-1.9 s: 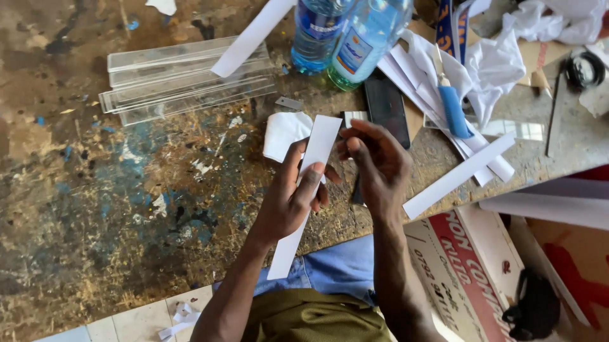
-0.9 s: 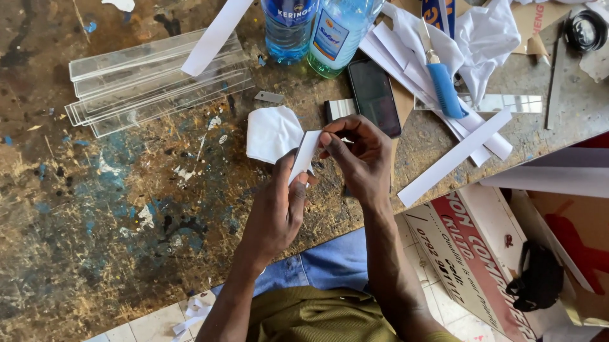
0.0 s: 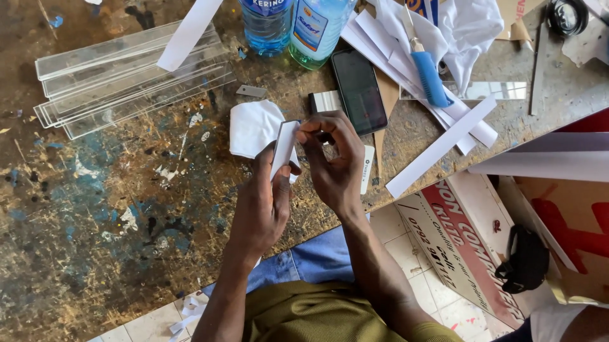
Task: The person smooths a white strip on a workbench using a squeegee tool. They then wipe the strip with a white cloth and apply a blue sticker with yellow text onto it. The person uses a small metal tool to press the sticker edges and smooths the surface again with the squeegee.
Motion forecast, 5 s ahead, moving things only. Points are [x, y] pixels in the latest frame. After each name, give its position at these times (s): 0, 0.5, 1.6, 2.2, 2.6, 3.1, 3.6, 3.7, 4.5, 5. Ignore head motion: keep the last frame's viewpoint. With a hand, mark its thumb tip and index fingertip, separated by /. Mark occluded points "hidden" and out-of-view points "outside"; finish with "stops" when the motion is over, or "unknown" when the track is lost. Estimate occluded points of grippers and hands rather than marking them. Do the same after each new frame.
white-backed blue sticker strip: [277, 175] [275, 177] [257, 191] [248, 191] [249, 188] [245, 186] [241, 189] [241, 189] [219, 186] [222, 194]
left hand: [282, 172]/[282, 145] [278, 177]/[277, 151] [260, 168]/[258, 135] [250, 172]/[246, 137] [242, 166]/[245, 132] [246, 166]/[221, 149] [227, 169]/[215, 170] [224, 169]/[214, 170] [200, 159]/[201, 165] [208, 169]/[209, 170]
right hand: [301, 130]/[302, 129] [297, 129]/[297, 127] [284, 155]/[280, 163] [279, 171]/[271, 182] [275, 175]/[268, 179] [272, 174]/[260, 172] [264, 176]/[249, 174] [261, 177]/[248, 175] [257, 88]/[258, 92] [258, 86]/[264, 90]

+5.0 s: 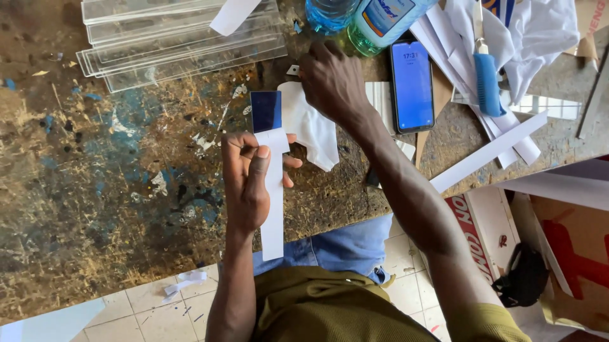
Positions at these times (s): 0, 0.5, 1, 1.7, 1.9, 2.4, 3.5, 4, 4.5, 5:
white-backed blue sticker strip: [271, 176] [289, 171] [294, 162] stops
small metal blade: [295, 70] [305, 100] [321, 151] stops
left hand: [261, 148]/[260, 149] [284, 153]/[280, 151] [299, 169]/[294, 165] [300, 169]/[296, 166] [295, 169]/[291, 166] [300, 168]/[293, 164] [297, 173]/[291, 170] [297, 171]/[292, 169] [312, 164]/[305, 158] [306, 169]/[298, 163]
right hand: [305, 65]/[311, 71] [336, 126]/[332, 110] [330, 157]/[330, 146] [329, 158]/[328, 149] [330, 158]/[328, 149] [329, 157]/[327, 148] [331, 159]/[330, 150] [329, 159]/[328, 151] [325, 160]/[326, 151] [329, 161]/[332, 155]

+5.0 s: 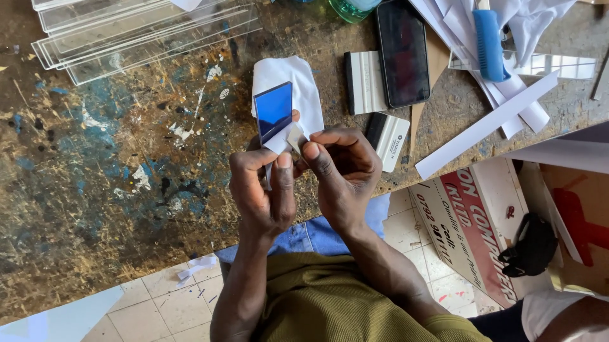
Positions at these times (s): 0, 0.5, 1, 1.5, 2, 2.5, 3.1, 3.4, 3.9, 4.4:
white-backed blue sticker strip: [274, 151] [279, 161] [279, 154] [284, 152] [289, 148] [275, 161] [268, 167] [274, 172] [270, 165] [270, 166]
small metal blade: [297, 139] [310, 122] [323, 106] [323, 106] [323, 106] [323, 106] [323, 106] [323, 106] [323, 106] hidden
left hand: [282, 157]/[274, 151] [279, 149]/[279, 147] [286, 142]/[287, 143] [290, 144]/[293, 147] [297, 148]/[299, 150] [284, 151]/[283, 148] [260, 142]/[258, 141] [263, 139]/[259, 139] [252, 126]/[251, 120] [258, 129]/[255, 129]
right hand: [307, 147]/[312, 140] [345, 109]/[338, 100] [301, 129]/[298, 124] [302, 125]/[298, 130] [308, 121]/[304, 123] [346, 105]/[339, 116] [351, 110]/[354, 106] [357, 111]/[350, 101] [287, 190]/[283, 150] [319, 109]/[323, 100]

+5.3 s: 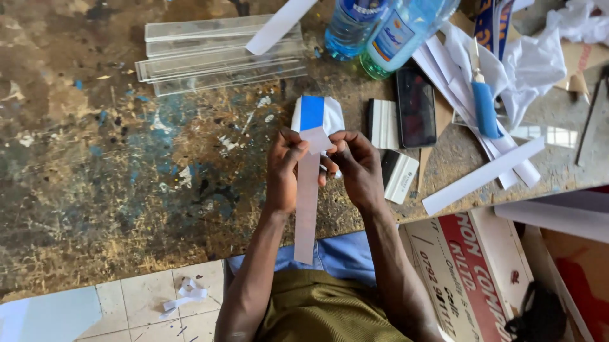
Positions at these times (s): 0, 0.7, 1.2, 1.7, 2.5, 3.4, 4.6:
white-backed blue sticker strip: [307, 179] [295, 184] [292, 183] [304, 175] [314, 178] [318, 175] [317, 191]
small metal blade: hidden hidden hidden [346, 156] [348, 156] [354, 143] [355, 146]
left hand: [305, 140]/[301, 142] [296, 143]/[292, 145] [294, 149]/[292, 150] [309, 170]/[307, 171] [319, 178]/[319, 176] [326, 179]/[324, 177] [309, 167]/[303, 166]
right hand: [338, 143]/[331, 138] [319, 168]/[321, 133] [330, 152]/[328, 149] [347, 160]/[348, 154] [345, 165]/[349, 157] [355, 153]/[352, 147] [357, 150]/[363, 142]

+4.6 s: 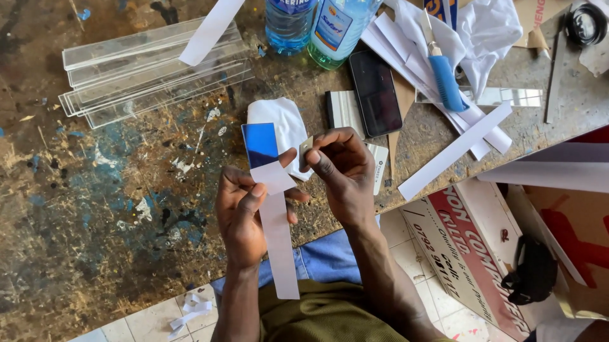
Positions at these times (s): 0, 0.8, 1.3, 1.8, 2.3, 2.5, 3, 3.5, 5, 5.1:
white-backed blue sticker strip: [273, 209] [270, 217] [267, 220] [272, 214] [259, 179] [253, 180] [252, 187] [270, 186] [283, 189] [283, 189]
small metal blade: [305, 154] [301, 162] [305, 169] [317, 156] [285, 181] [254, 209] [295, 188] [320, 164] hidden hidden
left hand: [259, 185]/[255, 184] [253, 182]/[247, 178] [249, 183]/[244, 178] [253, 181]/[247, 177] [240, 161]/[235, 162] [236, 163]/[233, 165] [235, 165]/[236, 169] [261, 171]/[249, 167] [295, 192]/[311, 158] [296, 187]/[318, 156]
right hand: [310, 155]/[317, 145] [303, 163]/[315, 157] [308, 171]/[320, 169] [321, 160]/[321, 149] [284, 187]/[285, 183] [263, 210]/[252, 213] [295, 192]/[290, 186] [323, 162]/[326, 154] [295, 157]/[294, 134] [298, 157]/[296, 133]

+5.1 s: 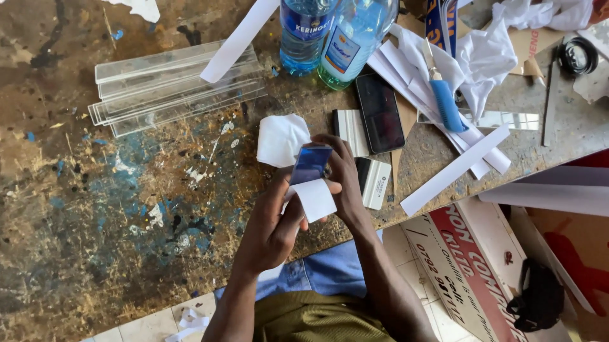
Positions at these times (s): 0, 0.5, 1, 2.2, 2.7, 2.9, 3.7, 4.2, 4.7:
white-backed blue sticker strip: [294, 197] [287, 199] [275, 205] [226, 221] [228, 216] [237, 221] [242, 199] [226, 182] [248, 178]
Safari bottle with green liquid: [355, 41] [355, 41] [357, 34] [329, 82] [338, 81] [328, 94] [330, 70] stops
left hand: [305, 195]/[326, 167] [294, 174]/[303, 159] [279, 159]/[290, 149] [210, 171]/[220, 155] [219, 172]/[232, 156] [226, 169]/[234, 161] [211, 151]/[223, 145] [184, 161]/[190, 159] [172, 162]/[195, 162]
right hand: [307, 169]/[305, 147] [322, 147]/[319, 138] [326, 63]/[391, 19] [331, 74]/[292, 76] [339, 77]/[309, 65] [353, 93]/[308, 73] [314, 144]/[325, 126] [262, 218]/[253, 174] [287, 204]/[271, 173]

